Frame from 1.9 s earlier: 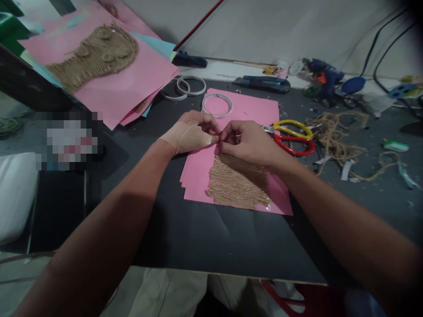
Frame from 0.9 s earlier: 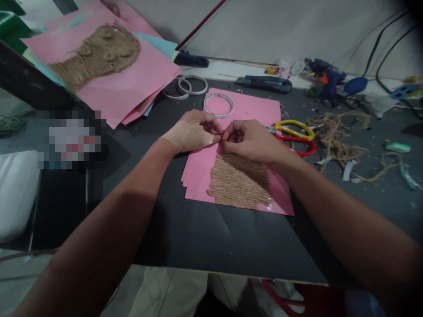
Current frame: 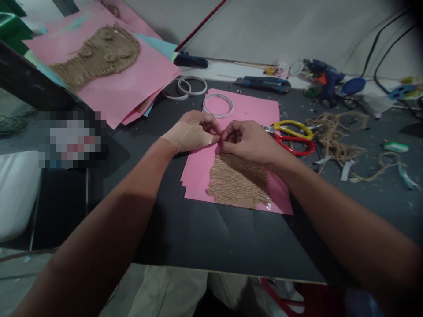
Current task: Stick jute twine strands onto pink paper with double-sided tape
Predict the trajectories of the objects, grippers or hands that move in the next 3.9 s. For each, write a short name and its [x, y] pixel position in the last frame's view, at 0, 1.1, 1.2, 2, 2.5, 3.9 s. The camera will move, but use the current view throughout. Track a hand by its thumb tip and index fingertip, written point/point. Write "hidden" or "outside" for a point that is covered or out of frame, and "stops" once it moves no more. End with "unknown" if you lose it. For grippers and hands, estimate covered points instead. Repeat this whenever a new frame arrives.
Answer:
right hand: [222, 149]/[222, 143] [221, 149]/[225, 154] [220, 149]/[225, 156] [219, 147]/[231, 157] [225, 147]/[224, 154] [250, 182]/[228, 152]

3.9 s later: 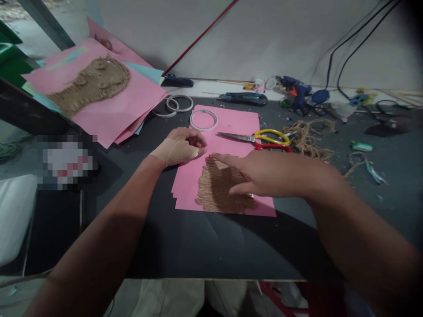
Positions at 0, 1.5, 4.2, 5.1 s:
left hand: [203, 151]/[204, 148] [202, 151]/[204, 148] [210, 152]/[209, 149] [207, 135]/[203, 126]
right hand: [234, 190]/[214, 163] [214, 184]/[208, 162] [245, 204]/[240, 199] [238, 221]/[234, 206]

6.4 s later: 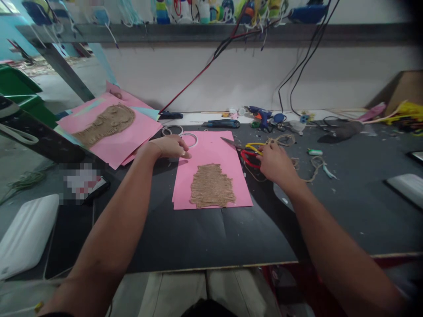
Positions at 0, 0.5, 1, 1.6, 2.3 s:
red and yellow scissors: [246, 151] [255, 156] [247, 144] [233, 157] [233, 157]
white double-sided tape roll: [188, 140] [179, 146] [169, 152] stops
right hand: [259, 156]/[260, 151] [260, 161]/[267, 162] [247, 153]/[254, 148] [207, 202]/[212, 195] [208, 205]/[211, 197]

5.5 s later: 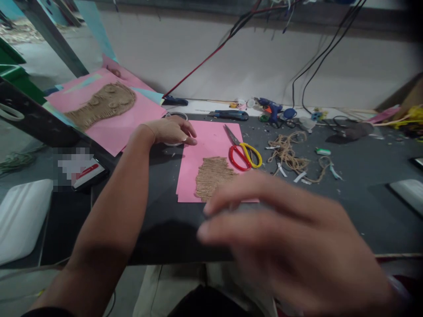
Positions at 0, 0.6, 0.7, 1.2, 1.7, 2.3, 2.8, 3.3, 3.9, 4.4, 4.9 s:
tangled bunch of jute twine: [287, 152] [286, 146] [287, 145] [287, 149] [279, 150] [274, 160] [259, 156] [250, 156] [243, 154] stops
left hand: [195, 145]/[196, 139] [202, 150]/[201, 144] [203, 150]/[203, 144] [244, 168]/[247, 162] [213, 147]/[211, 145] [196, 138]/[188, 141] [208, 146]/[206, 143] [225, 158]/[226, 149] [222, 157]/[222, 148] [224, 161]/[235, 150] [224, 160]/[231, 152]
right hand: [241, 204]/[222, 204] [261, 174]/[267, 178] [263, 172]/[268, 174] [242, 152]/[242, 152] [245, 150]/[246, 155] [259, 150]/[256, 147] [245, 149]/[245, 146] [238, 153]/[239, 154] [242, 147]/[240, 149] [237, 152]/[234, 146] [233, 155]/[235, 151]

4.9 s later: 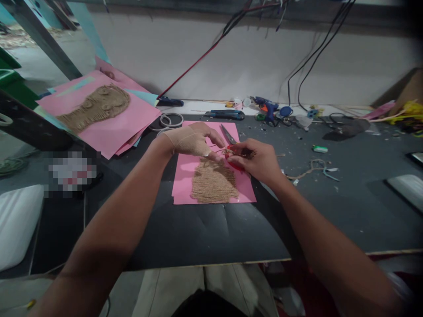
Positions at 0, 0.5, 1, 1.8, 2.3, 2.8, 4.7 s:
tangled bunch of jute twine: [236, 154] [236, 157] [239, 155] [249, 149] [254, 150] [260, 157] [272, 150]
left hand: [218, 160]/[226, 152] [220, 159]/[229, 150] [220, 159]/[224, 150] [211, 152]/[215, 143] [207, 150]/[211, 143] [204, 146]/[207, 139] [194, 141]/[194, 139]
right hand: [229, 155]/[230, 151] [232, 150]/[233, 153] [235, 144]/[238, 149] [264, 130]/[258, 149] [285, 119]/[277, 118] unknown

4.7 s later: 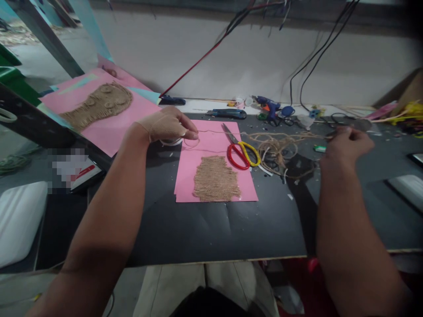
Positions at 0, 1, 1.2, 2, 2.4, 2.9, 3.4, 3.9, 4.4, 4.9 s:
red and yellow scissors: [239, 150] [239, 150] [239, 150] [239, 150] [239, 150] [239, 150] [237, 149] [244, 145] [302, 123] [255, 145]
tangled bunch of jute twine: [274, 150] [273, 142] [274, 142] [275, 143] [273, 144] [267, 144] [270, 144] [276, 142] [262, 156] [275, 144]
left hand: [196, 139]/[197, 137] [200, 143]/[196, 143] [202, 144]/[202, 141] [222, 146]/[226, 145] [216, 143]/[217, 142] [212, 145]/[211, 144] [214, 150]/[215, 149] [216, 154]/[214, 155] [215, 151]/[211, 152] [212, 142]/[212, 136]
right hand: [343, 131]/[344, 128] [239, 144]/[236, 145] [240, 144]/[236, 144] [242, 140]/[237, 137] [246, 138]/[241, 137] [250, 140]/[248, 150] [236, 155]/[247, 155] [247, 154]/[252, 154] [278, 120]/[274, 120] [252, 135]/[238, 156]

